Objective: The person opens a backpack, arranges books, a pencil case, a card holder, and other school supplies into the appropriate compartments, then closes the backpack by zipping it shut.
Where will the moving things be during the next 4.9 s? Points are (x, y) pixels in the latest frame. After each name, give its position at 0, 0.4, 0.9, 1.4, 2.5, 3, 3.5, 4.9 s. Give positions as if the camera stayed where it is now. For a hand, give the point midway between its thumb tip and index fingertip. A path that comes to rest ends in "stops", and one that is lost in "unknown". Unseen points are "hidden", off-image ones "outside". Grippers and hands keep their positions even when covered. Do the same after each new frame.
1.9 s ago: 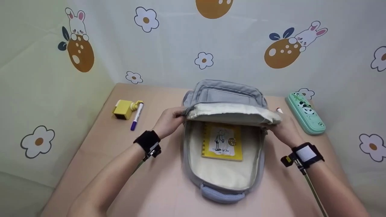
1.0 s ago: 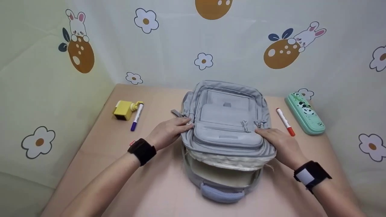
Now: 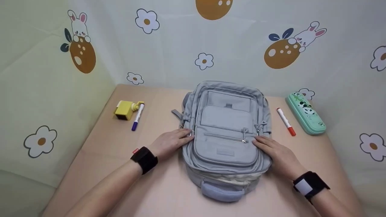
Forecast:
left hand: (186, 141) (181, 133) (178, 128) (178, 129) (183, 128) (178, 137) (179, 143) (175, 157)
right hand: (258, 150) (261, 151) (238, 141) (198, 132) (189, 130) (190, 131) (190, 133) (194, 153)

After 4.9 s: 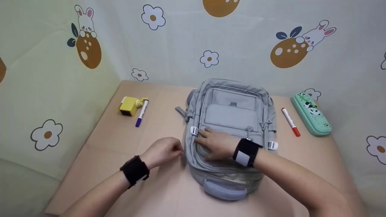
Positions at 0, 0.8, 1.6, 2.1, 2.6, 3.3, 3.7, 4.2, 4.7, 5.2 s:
grey backpack: (230, 136) (230, 136) (230, 135) (231, 130) (232, 126) stops
left hand: (179, 154) (179, 156) (190, 169) (193, 161) (192, 158) (199, 164) (208, 168) (205, 168) (209, 170) (231, 174)
right hand: (197, 151) (211, 174) (215, 185) (219, 173) (225, 167) (246, 170) (246, 170) (261, 162) stops

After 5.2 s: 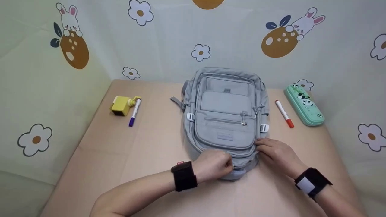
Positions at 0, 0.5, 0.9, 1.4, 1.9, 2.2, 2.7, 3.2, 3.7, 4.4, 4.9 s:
left hand: (225, 169) (214, 161) (201, 157) (202, 155) (201, 155) (201, 155) (200, 156) (223, 162) (231, 163) (232, 165) (243, 160)
right hand: (255, 153) (255, 153) (255, 153) (237, 165) (232, 167) (240, 167) (254, 165) (250, 164) (252, 165) (268, 151) (268, 150)

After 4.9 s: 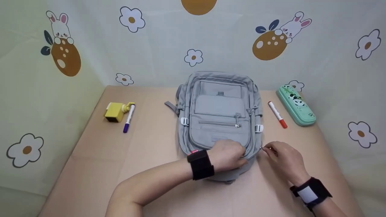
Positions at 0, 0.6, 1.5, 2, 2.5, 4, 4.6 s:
left hand: (238, 162) (247, 152) (246, 153) (244, 152) (245, 153) (237, 150) (242, 138)
right hand: (263, 151) (262, 147) (263, 133) (264, 130) (262, 120) (264, 131) (248, 109)

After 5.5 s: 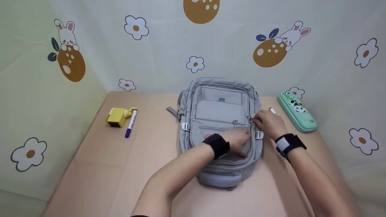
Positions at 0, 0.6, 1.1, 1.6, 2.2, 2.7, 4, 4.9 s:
left hand: (245, 149) (246, 149) (244, 149) (225, 154) (224, 154) (220, 154) (211, 149) (193, 156)
right hand: (251, 122) (255, 133) (253, 138) (254, 139) (255, 156) (254, 158) (236, 168) (236, 163)

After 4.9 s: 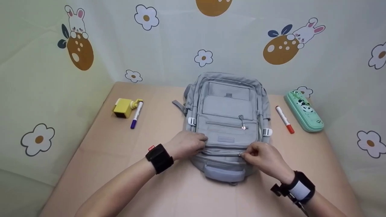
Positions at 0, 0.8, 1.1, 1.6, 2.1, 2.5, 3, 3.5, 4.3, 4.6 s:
left hand: (198, 150) (202, 146) (202, 146) (202, 146) (210, 152) (221, 162) (211, 157) (199, 153) stops
right hand: (242, 159) (226, 158) (249, 150) (246, 158) (247, 156) (249, 155) (249, 155) (248, 155) (225, 157) (225, 157)

